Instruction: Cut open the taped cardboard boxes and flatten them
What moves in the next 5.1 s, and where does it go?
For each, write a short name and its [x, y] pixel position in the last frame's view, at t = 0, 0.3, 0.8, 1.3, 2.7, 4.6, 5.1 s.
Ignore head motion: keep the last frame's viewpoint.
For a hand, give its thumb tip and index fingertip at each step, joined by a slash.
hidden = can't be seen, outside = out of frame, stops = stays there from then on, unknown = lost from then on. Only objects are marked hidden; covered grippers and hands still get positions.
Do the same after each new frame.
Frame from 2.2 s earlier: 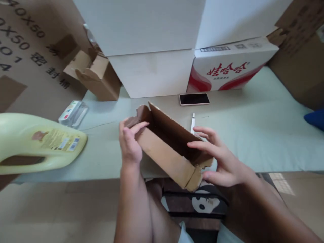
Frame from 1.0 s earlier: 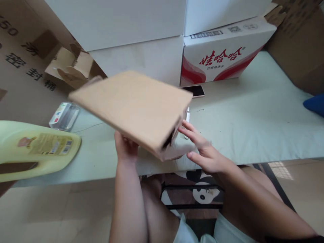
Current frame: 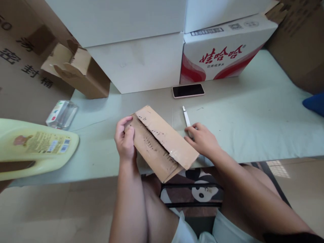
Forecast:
small brown cardboard box: [161, 143] [161, 144] [156, 130] [149, 114] [173, 100] [191, 99] [192, 116]
white utility knife: [187, 120] [189, 126] [187, 124] [203, 118] [199, 116] [239, 95] [227, 101]
right hand: [186, 135]/[186, 132] [192, 135]/[188, 127] [186, 143]/[179, 131] [188, 158]/[186, 123] [187, 135]/[187, 122] [209, 137]/[217, 114] [210, 130]/[212, 119]

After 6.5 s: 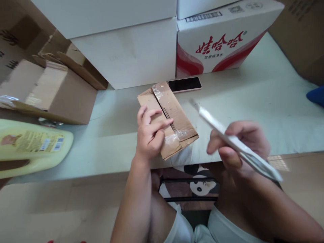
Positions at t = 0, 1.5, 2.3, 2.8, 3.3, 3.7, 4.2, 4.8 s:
small brown cardboard box: [170, 120] [169, 121] [161, 116] [159, 115] [169, 113] [172, 116] [164, 130] [152, 113]
white utility knife: [235, 142] [250, 168] [193, 130] stops
left hand: [159, 128]/[173, 121] [159, 128]/[172, 121] [128, 121]/[137, 115] [117, 120]/[126, 118] [136, 121]/[144, 122] [135, 119]/[137, 120] [118, 120]/[127, 115] [106, 121]/[119, 110]
right hand: [224, 156]/[228, 134] [236, 156]/[230, 162] [181, 144]/[178, 125] [189, 134]/[193, 109] [187, 137]/[190, 117] [208, 119]/[202, 125] [219, 110]/[213, 113] [198, 134]/[196, 139]

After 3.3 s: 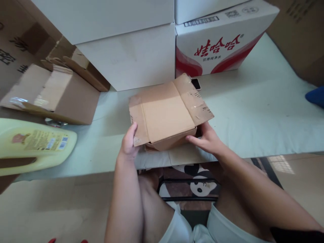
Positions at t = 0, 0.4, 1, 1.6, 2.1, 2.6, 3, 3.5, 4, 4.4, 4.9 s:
small brown cardboard box: [168, 113] [170, 117] [163, 130] [152, 114] outside hidden hidden hidden hidden hidden hidden
taped brown cardboard box: [58, 96] [58, 96] [58, 96] [58, 96] [58, 96] [58, 96] [58, 96] [69, 102] [161, 131] [165, 130] [151, 127]
left hand: [136, 122]/[144, 122] [135, 119]/[137, 121] [119, 120]/[128, 116] [108, 121]/[120, 111] [115, 121]/[121, 121] [103, 123]/[109, 124] [81, 140]/[83, 141] [74, 150]/[77, 152] [76, 139]/[95, 128] [124, 120]/[115, 113] [113, 124]/[115, 115]
right hand: [185, 137]/[189, 118] [205, 119]/[200, 126] [216, 111]/[210, 114] [194, 133]/[194, 139] outside [219, 89]/[218, 87] [105, 118]/[92, 111] [54, 125]/[51, 123] unknown

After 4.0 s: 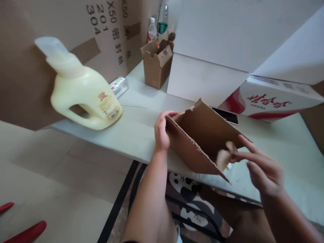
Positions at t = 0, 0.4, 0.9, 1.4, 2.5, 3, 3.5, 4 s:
taped brown cardboard box: [205, 140] [205, 142] [189, 133] [205, 115] [193, 133] [186, 134] stops
white utility knife: [228, 153] [228, 153] [228, 153] [228, 153] [228, 153] [228, 153] [227, 141] [233, 137]
left hand: [161, 116]/[173, 114] [196, 118]/[190, 110] [178, 117]/[181, 111] [193, 125]/[195, 141] [186, 119]/[175, 107] [185, 119]/[176, 109] stops

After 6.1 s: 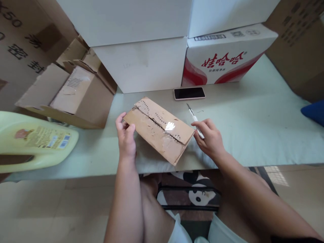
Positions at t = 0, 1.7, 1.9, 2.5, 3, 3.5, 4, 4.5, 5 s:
white utility knife: [196, 122] [185, 123] [186, 123] [183, 123] [180, 121] stops
right hand: [193, 130]/[190, 127] [188, 139]/[184, 136] [188, 139]/[184, 137] [188, 139]/[184, 139] stops

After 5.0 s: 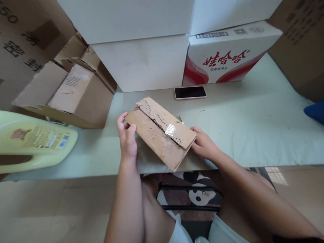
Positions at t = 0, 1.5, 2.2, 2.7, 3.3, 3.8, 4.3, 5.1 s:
taped brown cardboard box: [160, 133] [161, 133] [161, 133] [161, 133] [161, 133] [157, 135] [161, 129] [169, 125]
right hand: [189, 139]/[184, 141] [188, 139]/[184, 142] [189, 139]/[184, 141] [188, 139]/[184, 142] [189, 139]/[183, 141] [188, 140]/[182, 140] [183, 150]/[178, 144] [188, 145]/[187, 130]

